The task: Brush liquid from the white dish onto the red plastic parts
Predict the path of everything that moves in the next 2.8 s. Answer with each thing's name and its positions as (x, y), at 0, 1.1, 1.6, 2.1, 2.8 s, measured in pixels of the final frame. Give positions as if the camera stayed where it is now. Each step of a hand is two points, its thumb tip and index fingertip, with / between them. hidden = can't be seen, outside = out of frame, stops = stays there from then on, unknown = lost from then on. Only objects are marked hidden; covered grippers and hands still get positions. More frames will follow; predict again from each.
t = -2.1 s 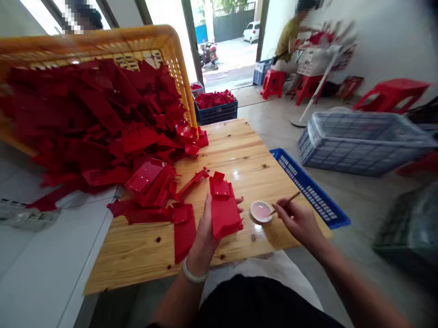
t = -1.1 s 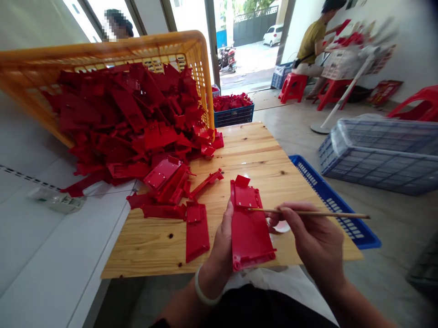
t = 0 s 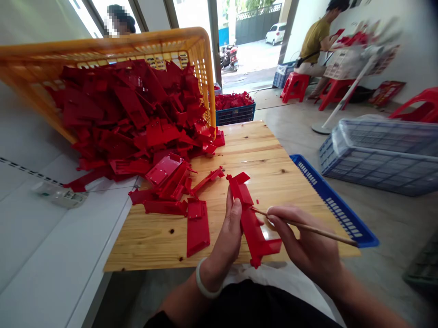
thin wooden brush: (305, 226) (340, 219) (353, 224) (309, 215) (305, 216)
red plastic part: (251, 220) (251, 188) (268, 163) stops
red plastic part: (207, 181) (207, 181) (208, 170) (208, 160) (238, 206)
left hand: (237, 197)/(232, 186) (246, 172)/(251, 174) (239, 159)/(237, 159) (211, 170)/(213, 160) (228, 191)/(246, 193)
right hand: (273, 217)/(267, 214) (302, 209)/(299, 204) (324, 220)/(322, 214) (295, 212)/(292, 214) (294, 217)/(291, 222)

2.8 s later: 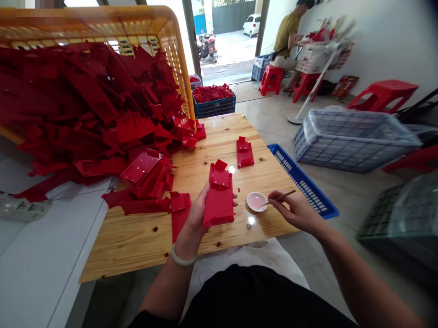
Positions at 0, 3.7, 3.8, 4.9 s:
thin wooden brush: (279, 199) (311, 207) (313, 207) (276, 201)
red plastic part: (219, 196) hidden (232, 158) (231, 155)
red plastic part: (180, 213) (180, 213) (180, 213) (191, 210)
right hand: (269, 201)/(268, 205) (286, 204)/(283, 198) (286, 203)/(284, 197) (267, 203)/(266, 205)

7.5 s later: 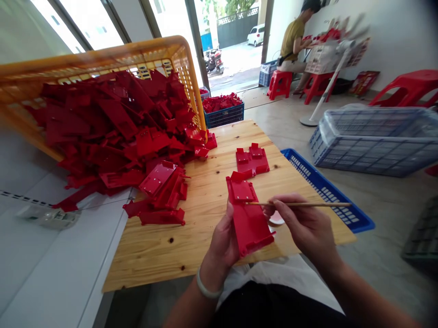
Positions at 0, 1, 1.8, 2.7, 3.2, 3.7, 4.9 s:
thin wooden brush: (298, 204) (292, 224) (322, 206) (310, 208) (306, 208) (301, 214) (316, 211)
red plastic part: (248, 214) (249, 214) (250, 201) (252, 163) stops
red plastic part: (158, 178) (158, 178) (158, 178) (159, 178) (147, 163) (214, 200) (243, 219)
left hand: (234, 200)/(259, 206) (238, 200)/(243, 190) (243, 185)/(253, 186) (163, 167)/(157, 165) (144, 160)/(144, 158) (201, 194)/(217, 186) (227, 202)/(251, 210)
right hand: (275, 204)/(270, 203) (269, 216)/(260, 214) (297, 202)/(292, 199) unknown

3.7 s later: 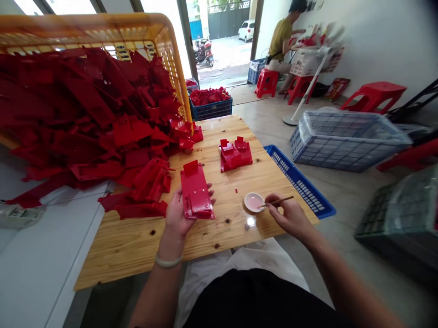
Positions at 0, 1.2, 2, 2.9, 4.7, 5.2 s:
thin wooden brush: (276, 202) (285, 196) (276, 194) (272, 191) hidden (275, 197)
red plastic part: (196, 191) (221, 206) (222, 206) (223, 204) (236, 151) (236, 151)
red plastic part: hidden (148, 177) (148, 177) (148, 177) (164, 173) (207, 187)
left hand: (184, 186)/(201, 178) (208, 191)/(231, 199) (208, 191)/(229, 202) (207, 187)/(230, 198) (162, 169)/(163, 167) (189, 186)/(207, 179)
right hand: (267, 204)/(265, 205) (260, 198)/(254, 198) (255, 198)/(249, 198) (258, 191)/(251, 194) unknown

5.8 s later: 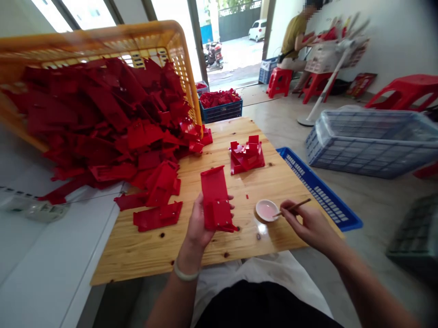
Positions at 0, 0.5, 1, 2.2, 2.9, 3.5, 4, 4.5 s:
thin wooden brush: (292, 208) (308, 200) (288, 209) (280, 195) (360, 203) (388, 213) (343, 211) (308, 210)
red plastic part: (258, 155) (258, 155) (258, 155) (258, 155) (258, 155) (305, 161) hidden hidden
red plastic part: (247, 155) (247, 155) (247, 155) (247, 155) (247, 155) (296, 157) hidden hidden
red plastic part: (217, 200) (227, 207) (229, 207) (224, 209) (226, 149) (278, 156) (283, 164) (283, 164)
red plastic part: (163, 182) (163, 182) (163, 182) (163, 182) (163, 182) (163, 182) (163, 182) (163, 172)
left hand: (203, 190)/(226, 195) (216, 199)/(234, 199) (221, 202)/(234, 198) (206, 194)/(237, 207) (227, 133)/(227, 135) (281, 144)/(277, 146) (220, 162)/(218, 166) (153, 178)/(156, 174)
right hand: (281, 209)/(280, 213) (271, 202)/(268, 201) (254, 209)/(250, 209) (264, 195)/(258, 197) (341, 198)/(329, 196) (372, 206)/(358, 205) unknown

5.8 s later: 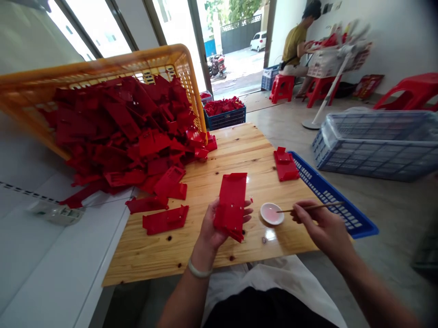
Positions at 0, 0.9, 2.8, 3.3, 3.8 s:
thin wooden brush: (308, 208) (292, 216) (321, 207) (313, 207) (306, 207)
red plastic part: (231, 206) (234, 209) (263, 172) stops
red plastic part: (166, 220) (166, 220) (166, 220) (169, 223) (184, 218)
left hand: (223, 197)/(243, 198) (228, 204)/(240, 199) (255, 166)/(254, 163) (169, 227)/(169, 213) (195, 216)/(195, 208)
right hand: (292, 206)/(292, 208) (263, 215)/(257, 213) (303, 204)/(301, 200) unknown

